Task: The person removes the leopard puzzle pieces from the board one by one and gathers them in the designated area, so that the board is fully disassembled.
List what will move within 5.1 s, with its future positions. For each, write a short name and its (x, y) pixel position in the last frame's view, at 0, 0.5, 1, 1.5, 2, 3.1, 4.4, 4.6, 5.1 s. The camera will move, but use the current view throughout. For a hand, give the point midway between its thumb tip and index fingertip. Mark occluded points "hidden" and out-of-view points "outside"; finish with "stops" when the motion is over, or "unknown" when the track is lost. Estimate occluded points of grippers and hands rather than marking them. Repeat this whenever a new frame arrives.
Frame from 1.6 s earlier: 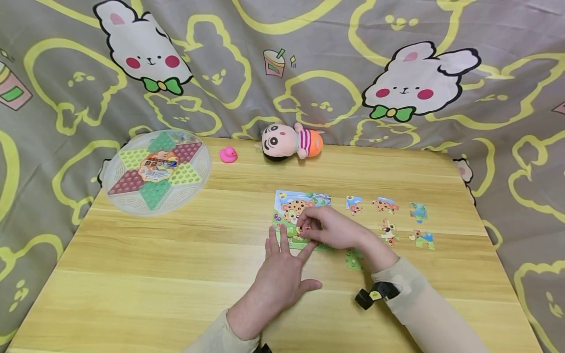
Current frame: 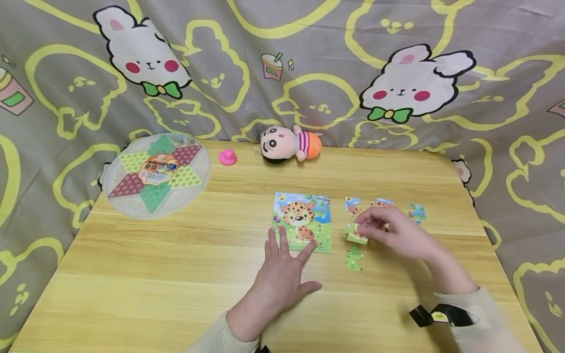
green puzzle piece with leopard paws: (357, 233) (386, 254) (397, 261) stops
right hand: (360, 232) (388, 250) (397, 258) (397, 258) (385, 249) (320, 238) (316, 239) (317, 239) (320, 236)

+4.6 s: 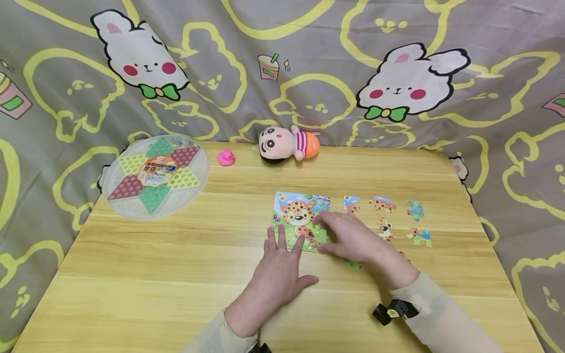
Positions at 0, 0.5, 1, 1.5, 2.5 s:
green corner puzzle piece: (320, 235) (321, 233) (349, 235) (400, 246) (431, 263)
right hand: (316, 238) (319, 235) (348, 236) (400, 246) (430, 267)

